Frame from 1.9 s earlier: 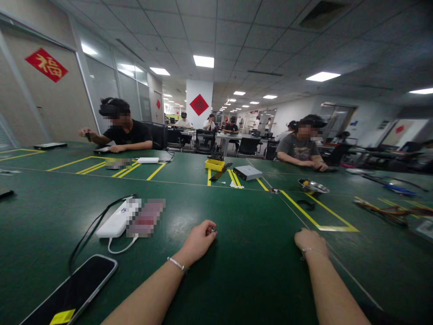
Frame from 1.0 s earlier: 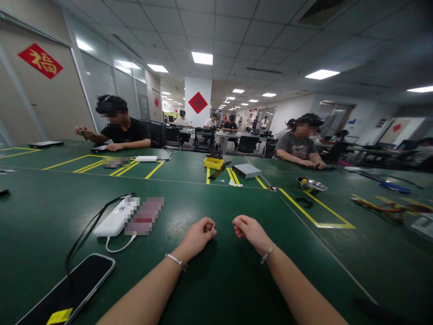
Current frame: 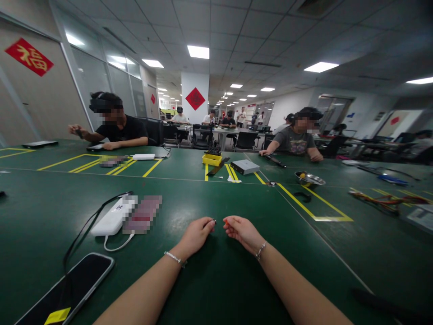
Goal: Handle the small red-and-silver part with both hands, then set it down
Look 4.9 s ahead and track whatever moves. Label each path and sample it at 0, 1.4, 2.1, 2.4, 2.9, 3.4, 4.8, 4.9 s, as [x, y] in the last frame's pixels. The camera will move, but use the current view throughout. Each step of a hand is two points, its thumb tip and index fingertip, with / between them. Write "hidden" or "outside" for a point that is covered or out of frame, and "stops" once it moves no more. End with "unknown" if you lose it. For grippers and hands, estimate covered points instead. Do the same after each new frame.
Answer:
small dark red and silver part: [214, 222] [215, 222] [216, 223] [216, 223] [218, 225] [269, 209] [310, 227] [310, 227]
tiny orange-red cap: [225, 221] [223, 221] [219, 222] [219, 223] [221, 225] [271, 211] [309, 226] [309, 226]
left hand: [213, 222]/[215, 231] [214, 225]/[216, 223] [215, 228]/[217, 228] [214, 228]/[214, 228] [214, 231]/[217, 220] [211, 228]/[213, 217] [213, 234]/[214, 222] [213, 234]/[214, 222]
right hand: [227, 219]/[225, 222] [223, 222]/[222, 221] [218, 224]/[216, 220] [215, 230]/[213, 219] [217, 230]/[216, 224] [264, 208]/[266, 205] [222, 232]/[218, 221] [246, 215]/[244, 209]

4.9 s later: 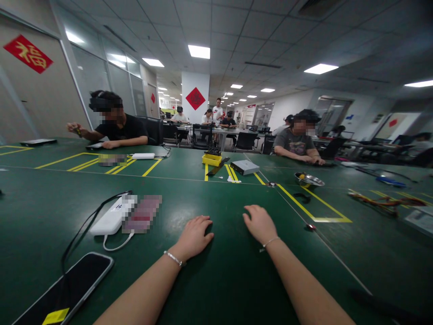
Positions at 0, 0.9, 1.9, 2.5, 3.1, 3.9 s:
small dark red and silver part: [309, 227] hidden [238, 215] [211, 225] stops
tiny orange-red cap: [313, 228] [313, 228] [313, 228] [313, 228] [278, 222] [243, 216]
right hand: [246, 216]/[244, 209] [300, 223]/[304, 224] [238, 219]/[236, 213] [269, 210]/[273, 203] [301, 229]/[299, 230] [243, 212]/[242, 218]

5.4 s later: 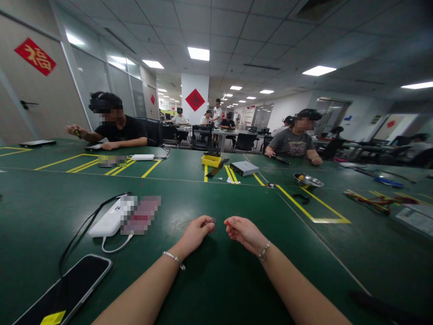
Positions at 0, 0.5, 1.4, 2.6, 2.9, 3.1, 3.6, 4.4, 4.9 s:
small dark red and silver part: [213, 220] [214, 223] [217, 224] [268, 208] [301, 224] [301, 225] [302, 227] hidden hidden
tiny orange-red cap: [226, 222] [222, 221] [220, 222] [270, 208] [279, 213] [285, 216] [302, 227] stops
left hand: [214, 225]/[215, 225] [216, 229]/[215, 224] [217, 228]/[216, 228] [207, 225]/[207, 220] [205, 227]/[206, 224] [205, 229]/[206, 224] [209, 233]/[210, 219] unknown
right hand: [228, 219]/[226, 224] [225, 219]/[224, 223] [220, 223]/[220, 223] [266, 206]/[265, 206] [302, 222]/[301, 224] [303, 224]/[303, 226] [244, 215]/[242, 209] [298, 225]/[295, 217] [297, 223]/[295, 220]

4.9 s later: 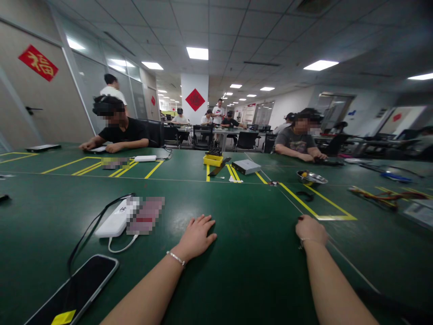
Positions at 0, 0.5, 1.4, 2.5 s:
small dark red and silver part: hidden [260, 210] [215, 221] [216, 227]
tiny orange-red cap: [307, 225] [307, 225] hidden [233, 221]
left hand: [216, 236]/[216, 222] [216, 228]/[216, 220] [213, 221]/[215, 223] [217, 232]/[217, 225]
right hand: [301, 221]/[299, 218] [260, 212]/[258, 209] [291, 216]/[295, 210] [232, 218]/[233, 223]

